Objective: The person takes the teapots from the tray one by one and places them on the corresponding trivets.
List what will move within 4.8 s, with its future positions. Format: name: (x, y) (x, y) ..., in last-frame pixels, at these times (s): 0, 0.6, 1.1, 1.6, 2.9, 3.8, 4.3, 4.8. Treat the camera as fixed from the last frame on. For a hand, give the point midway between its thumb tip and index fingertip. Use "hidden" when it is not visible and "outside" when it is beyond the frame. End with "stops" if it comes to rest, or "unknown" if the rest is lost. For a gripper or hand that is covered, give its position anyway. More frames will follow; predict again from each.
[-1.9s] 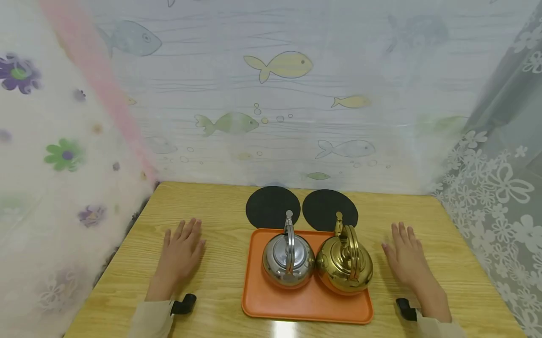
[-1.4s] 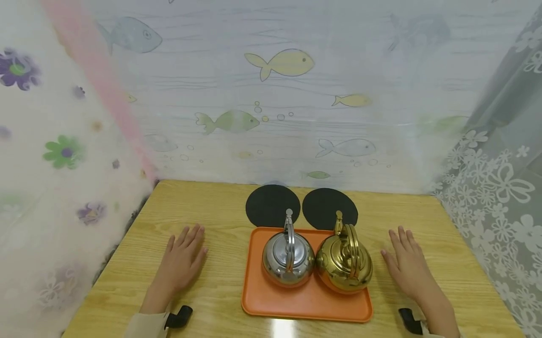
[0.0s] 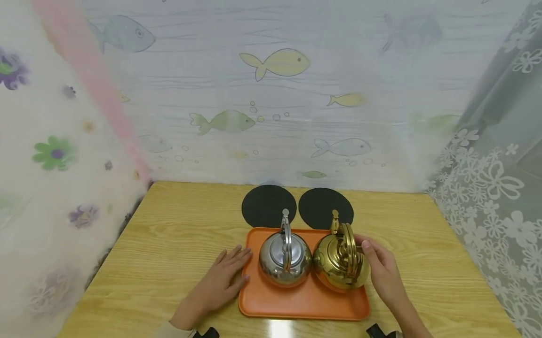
gold teapot: (340, 260) (340, 260) (341, 262) (340, 262) (339, 261) (336, 240) (336, 238) (333, 232)
right hand: (355, 238) (353, 237) (344, 239) (345, 239) (342, 240) (341, 231) (340, 224) (337, 216)

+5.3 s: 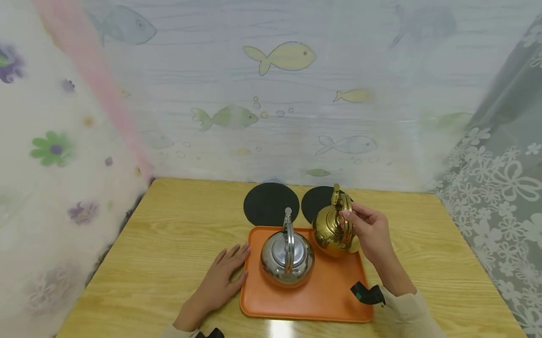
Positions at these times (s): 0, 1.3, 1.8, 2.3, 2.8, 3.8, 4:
gold teapot: (336, 228) (342, 227) (342, 225) (335, 213) (334, 208) (330, 202) (329, 201)
left hand: (248, 259) (254, 280) (253, 280) (248, 265) unknown
right hand: (343, 206) (345, 198) (345, 194) (338, 183) (337, 179) (334, 172) (331, 173)

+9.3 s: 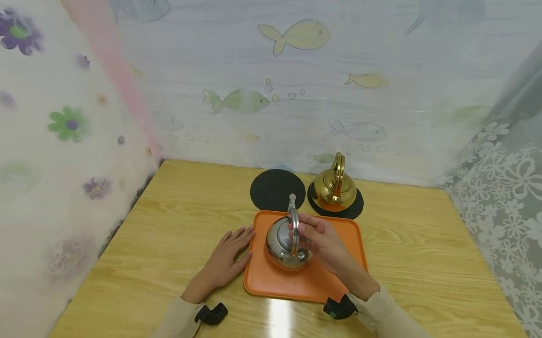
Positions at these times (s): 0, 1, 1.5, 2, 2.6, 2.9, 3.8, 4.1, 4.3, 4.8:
silver teapot: (290, 242) (290, 243) (290, 243) (289, 232) (287, 225) (286, 222) (287, 215) (287, 215) (288, 213) (286, 210)
right hand: (289, 220) (291, 225) (293, 224) (290, 222) (289, 212) (289, 207) (289, 199) (289, 197) (290, 196) (290, 189)

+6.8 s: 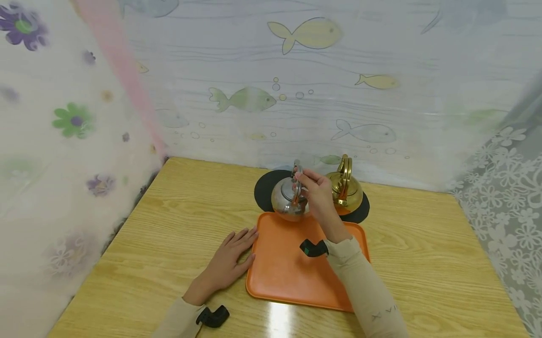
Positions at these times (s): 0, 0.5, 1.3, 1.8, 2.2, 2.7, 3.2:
silver teapot: (290, 198) (287, 192) (283, 185) stops
right hand: (294, 171) (291, 164) (284, 159) stops

